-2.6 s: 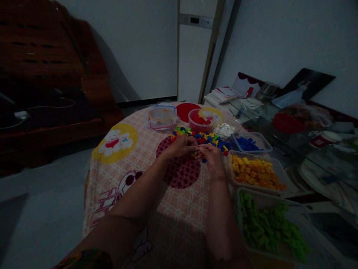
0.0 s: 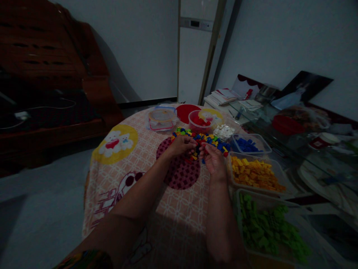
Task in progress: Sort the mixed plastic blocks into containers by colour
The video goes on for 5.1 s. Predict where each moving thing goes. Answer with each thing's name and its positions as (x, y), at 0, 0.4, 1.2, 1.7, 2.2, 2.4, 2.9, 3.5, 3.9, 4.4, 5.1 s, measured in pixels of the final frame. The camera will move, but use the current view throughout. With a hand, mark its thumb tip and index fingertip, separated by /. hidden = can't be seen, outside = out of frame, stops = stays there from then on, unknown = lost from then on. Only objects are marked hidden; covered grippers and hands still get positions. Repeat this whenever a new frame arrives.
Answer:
small red block: hidden (196, 146) (187, 181) (190, 178) (193, 175) (196, 169) (194, 130) hidden hidden hidden hidden
small red block: hidden hidden hidden hidden hidden hidden hidden hidden hidden (195, 155) (195, 127)
left hand: (198, 147)/(196, 147) (197, 148)/(195, 146) (190, 144)/(191, 143) (189, 183)/(190, 180) (190, 176)/(194, 180) (194, 170)/(194, 172) (196, 133)/(194, 133) (195, 137)/(196, 135) (194, 156)/(192, 156) (195, 156)/(195, 156) (197, 128)/(197, 127)

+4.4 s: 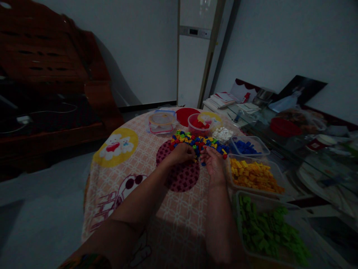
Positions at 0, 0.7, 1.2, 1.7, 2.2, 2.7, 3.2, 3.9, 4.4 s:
small red block: (195, 158) (195, 130) hidden hidden hidden hidden hidden hidden hidden
long red block: hidden hidden hidden hidden (192, 150) (199, 118) hidden hidden hidden
small red block: hidden hidden hidden hidden hidden hidden (203, 145) (200, 145) (199, 124)
left hand: (195, 158)/(195, 159) (197, 131)/(196, 130) (188, 144)/(189, 143) (185, 163)/(186, 162) (190, 153)/(188, 155) (197, 121)/(198, 120) (200, 147)/(202, 145) (199, 146)/(200, 146) (196, 127)/(200, 123)

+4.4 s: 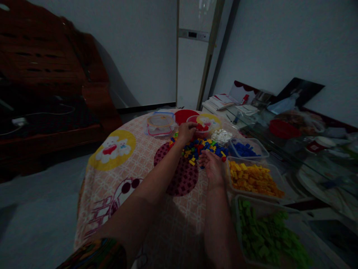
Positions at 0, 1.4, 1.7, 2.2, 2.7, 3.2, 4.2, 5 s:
small red block: hidden (173, 142) (173, 142) (182, 134) hidden hidden hidden hidden
small red block: hidden hidden hidden hidden hidden hidden (175, 148) (183, 139)
left hand: (195, 129)/(198, 125) (174, 150)/(173, 149) (176, 151)/(174, 147) (183, 137)/(181, 135) (187, 128)/(186, 125) (173, 147)/(174, 145) (174, 150)/(174, 148) (183, 141)/(183, 139)

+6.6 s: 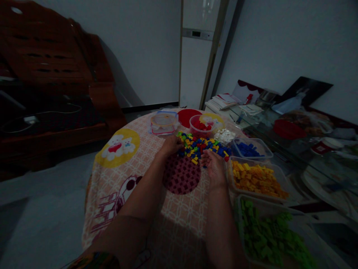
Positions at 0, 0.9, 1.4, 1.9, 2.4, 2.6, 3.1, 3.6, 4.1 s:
small red block: hidden (185, 140) (195, 124) hidden hidden hidden hidden hidden hidden
small red block: hidden hidden hidden (174, 145) (175, 147) (176, 146) (182, 138) (195, 125) hidden
left hand: (183, 147)/(182, 149) (185, 143)/(186, 145) (195, 128)/(196, 118) (173, 148)/(174, 147) (174, 156)/(175, 153) (175, 153)/(176, 151) (183, 139)/(181, 139) (196, 127)/(196, 123) (178, 136)/(179, 133)

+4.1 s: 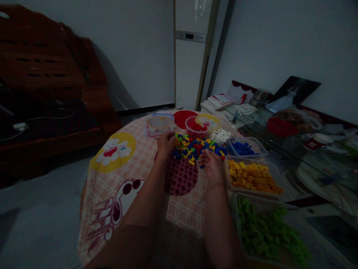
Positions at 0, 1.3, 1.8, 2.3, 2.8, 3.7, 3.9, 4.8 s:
small red block: hidden hidden hidden hidden hidden hidden (191, 138) (189, 129)
left hand: (174, 138)/(176, 134) (189, 144)/(192, 141) (194, 147)/(195, 145) (195, 149)/(195, 147) (191, 133)/(190, 132) (189, 140)/(191, 137) (189, 142)/(193, 138) (191, 131)/(191, 128)

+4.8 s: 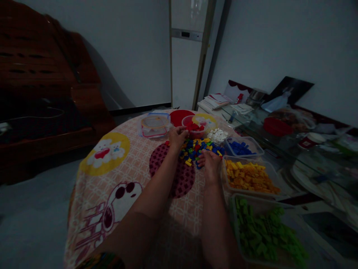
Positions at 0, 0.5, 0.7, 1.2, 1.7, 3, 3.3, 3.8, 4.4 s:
small red block: hidden hidden hidden (199, 146) (192, 132) hidden hidden hidden hidden
small red block: hidden hidden hidden hidden hidden hidden hidden (191, 138) (192, 131)
left hand: (188, 131)/(187, 128) (195, 140)/(197, 139) (199, 147)/(199, 146) (196, 147)/(197, 148) (193, 134)/(193, 133) (192, 154)/(197, 150) (192, 153)/(195, 152) (192, 139)/(191, 139) (193, 133)/(191, 128)

